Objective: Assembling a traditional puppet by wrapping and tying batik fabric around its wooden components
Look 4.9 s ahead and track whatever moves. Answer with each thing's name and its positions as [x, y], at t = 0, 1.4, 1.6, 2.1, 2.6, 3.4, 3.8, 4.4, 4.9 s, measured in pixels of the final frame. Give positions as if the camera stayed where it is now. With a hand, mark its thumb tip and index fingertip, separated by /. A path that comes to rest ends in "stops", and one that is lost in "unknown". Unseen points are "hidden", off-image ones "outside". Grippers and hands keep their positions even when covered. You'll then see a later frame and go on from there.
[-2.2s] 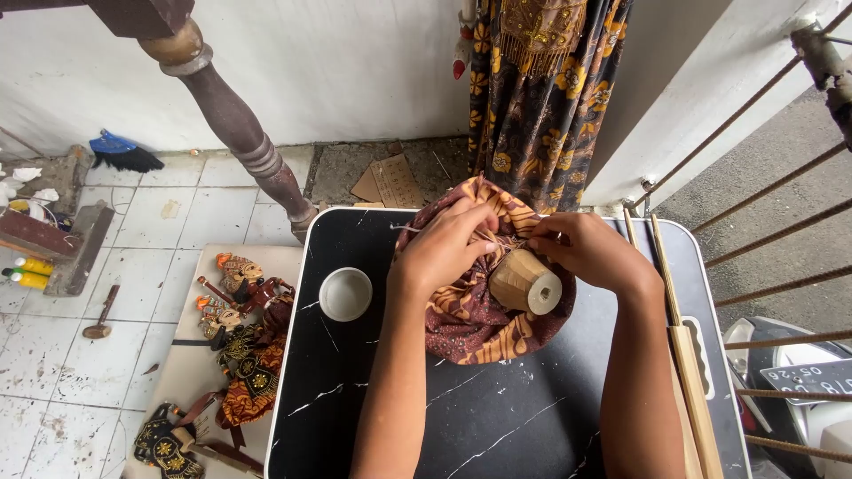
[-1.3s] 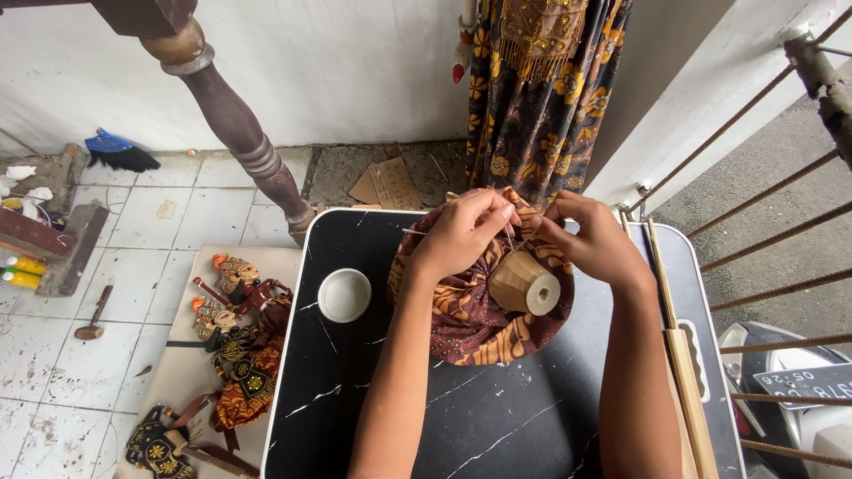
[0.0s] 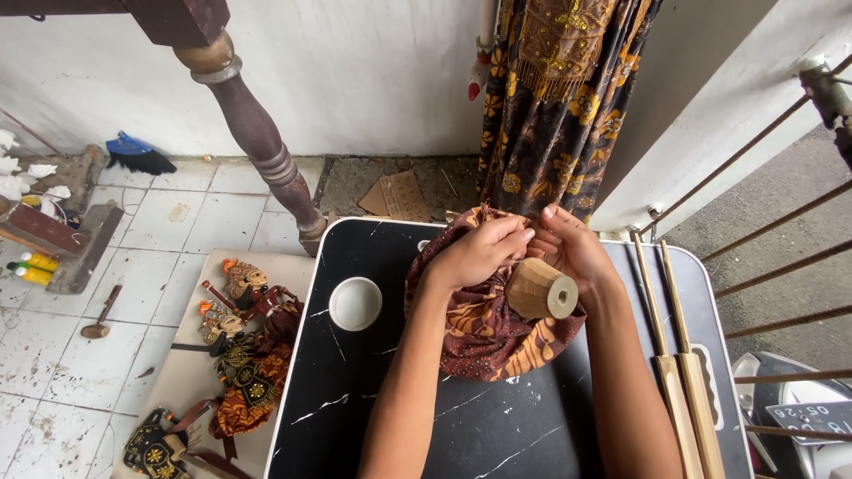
left hand: [528, 231]/[519, 251] [525, 218]/[530, 226] [524, 221]/[531, 214] [521, 219]/[528, 202] [533, 232]/[543, 205] [529, 236]/[524, 224] [533, 234]/[533, 229] stops
right hand: [545, 209]/[549, 221] [552, 226]/[542, 218] [547, 237]/[538, 216] [542, 227]/[539, 202] [540, 219]/[550, 211] [540, 224]/[540, 216] [537, 223]/[538, 214] [535, 230]/[538, 219] [536, 221]/[533, 214]

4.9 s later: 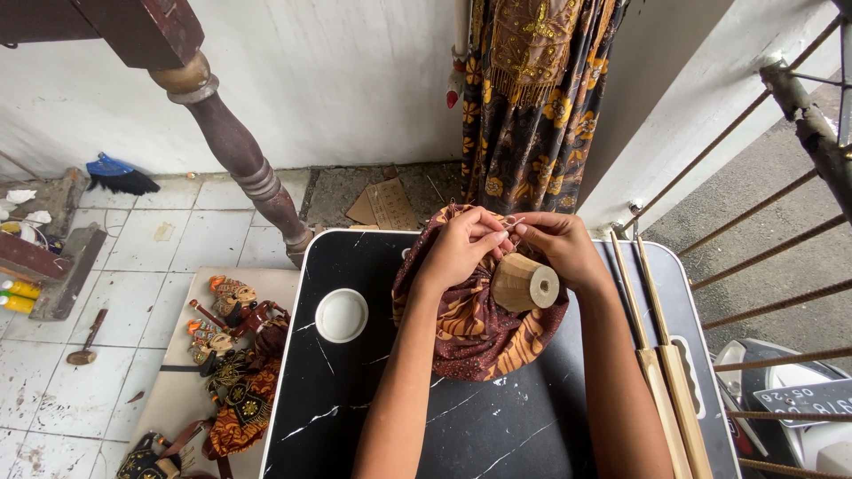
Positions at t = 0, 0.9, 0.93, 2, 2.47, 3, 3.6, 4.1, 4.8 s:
left hand: [505, 236]/[506, 230] [507, 239]/[509, 230] [506, 239]/[509, 230] [501, 233]/[502, 223] [504, 230]/[505, 223] [499, 227]/[506, 219] [499, 223]/[507, 217] [499, 224]/[506, 217] [487, 220]/[494, 221]
right hand: [509, 224]/[505, 217] [505, 237]/[504, 219] [506, 236]/[506, 219] [510, 239]/[506, 241] [519, 248]/[513, 242] [521, 236]/[516, 233] [517, 230]/[515, 232] [514, 230]/[512, 232] [523, 230]/[520, 229]

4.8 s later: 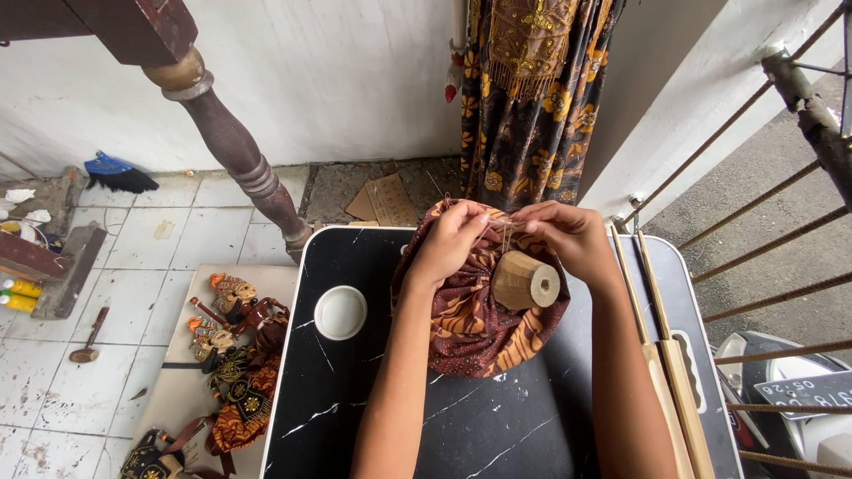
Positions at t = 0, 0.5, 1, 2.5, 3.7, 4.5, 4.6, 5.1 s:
wooden puppet body with maroon batik skirt: [486, 291] [487, 291] [488, 291] [496, 300] [483, 248] [507, 187] [511, 191] [513, 213]
left hand: [486, 216]/[492, 217] [490, 217]/[493, 218] [481, 220]/[485, 227] [503, 265]/[506, 274] [452, 183]/[469, 194] [474, 192]/[453, 190] [467, 184]/[442, 192] [491, 193]/[472, 201]
right hand: [521, 226]/[519, 225] [530, 215]/[533, 226] [538, 217]/[541, 228] [530, 230]/[534, 241] [481, 249]/[509, 211] [509, 246]/[546, 175] [515, 240]/[546, 169] [546, 229]/[548, 178]

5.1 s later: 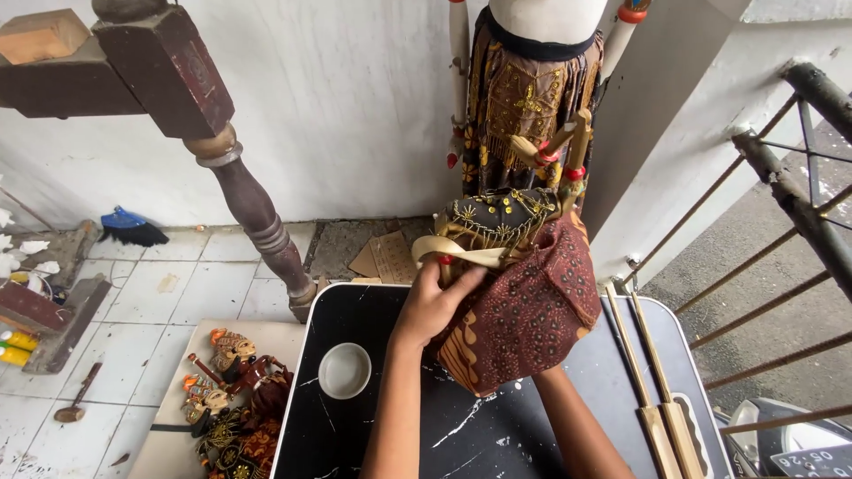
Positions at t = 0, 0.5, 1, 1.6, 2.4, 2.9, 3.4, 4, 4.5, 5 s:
wooden puppet body with maroon batik skirt: [514, 277] [498, 275] [501, 286] [510, 288] [534, 306] [532, 320] [519, 342] [508, 315] [491, 299] [470, 283]
left hand: [494, 261]/[476, 266] [435, 256]/[437, 261] [462, 260]/[463, 260] [518, 301]/[500, 264] [489, 274]/[477, 247] [464, 275]/[475, 261] [501, 313]/[479, 269] [489, 288]/[464, 255] [479, 252]/[434, 242] [441, 239]/[396, 238]
right hand: [545, 291]/[545, 245] [587, 308]/[570, 273] [533, 314]/[541, 258] [505, 300]/[544, 238] [548, 274]/[579, 238] [598, 261]/[589, 248] [546, 307]/[542, 303] [557, 267]/[541, 262] [515, 302]/[537, 277] [495, 378]/[486, 341]

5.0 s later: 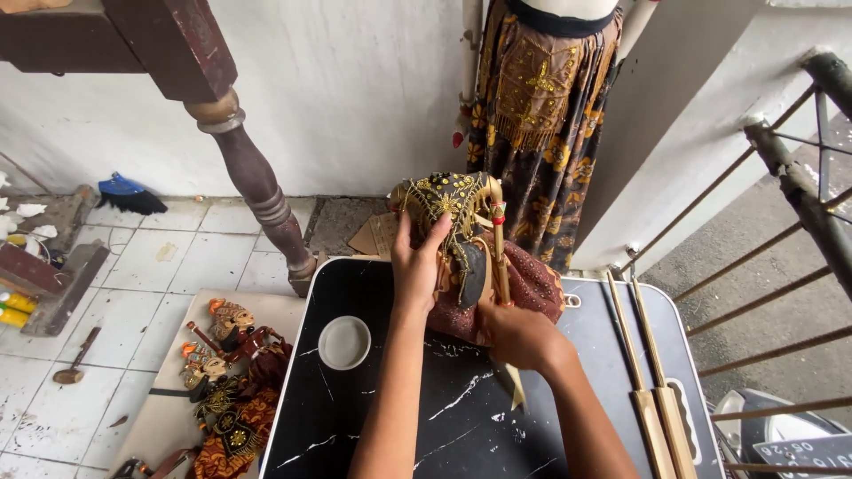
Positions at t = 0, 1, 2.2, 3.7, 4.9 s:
wooden puppet body with maroon batik skirt: [474, 258] [458, 253] [465, 271] [500, 275] [507, 271]
left hand: [449, 210]/[402, 210] [433, 216]/[386, 213] [437, 214]/[410, 208] [505, 241]/[468, 211] [508, 323]/[491, 208]
right hand: [493, 354]/[486, 318] [473, 326]/[466, 325] [499, 337]/[490, 308] [508, 266]/[530, 214] [522, 245]/[524, 242]

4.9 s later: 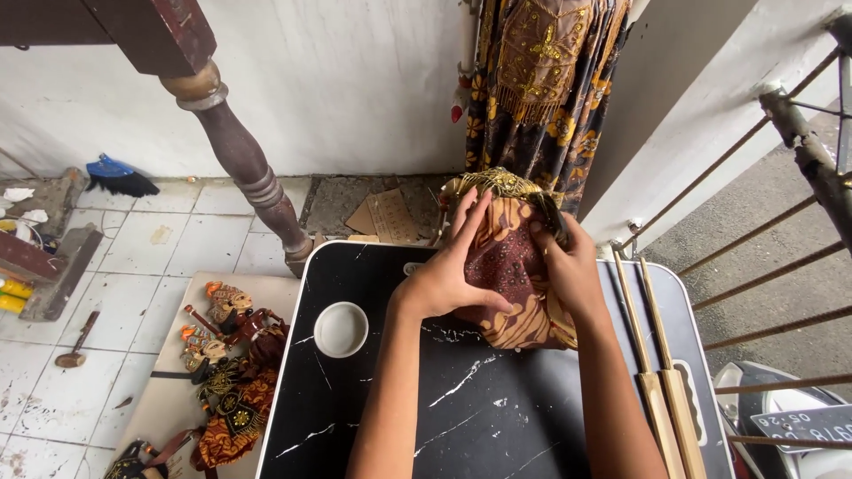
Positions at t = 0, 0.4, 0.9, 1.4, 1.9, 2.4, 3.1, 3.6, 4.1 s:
left hand: [511, 315]/[491, 190] [503, 261]/[510, 223] [471, 224]/[450, 242] [505, 323]/[488, 203] [484, 230]/[463, 239] [493, 255]/[486, 219] [480, 254]/[489, 204] [470, 239]/[475, 227] [464, 263]/[472, 241]
right hand: [525, 228]/[527, 225] [516, 242]/[530, 224] [482, 304]/[513, 223] [525, 243]/[540, 256] [484, 303]/[518, 234] [548, 231]/[535, 234] [495, 311]/[529, 215] [531, 251]/[520, 244] [525, 273]/[529, 282]

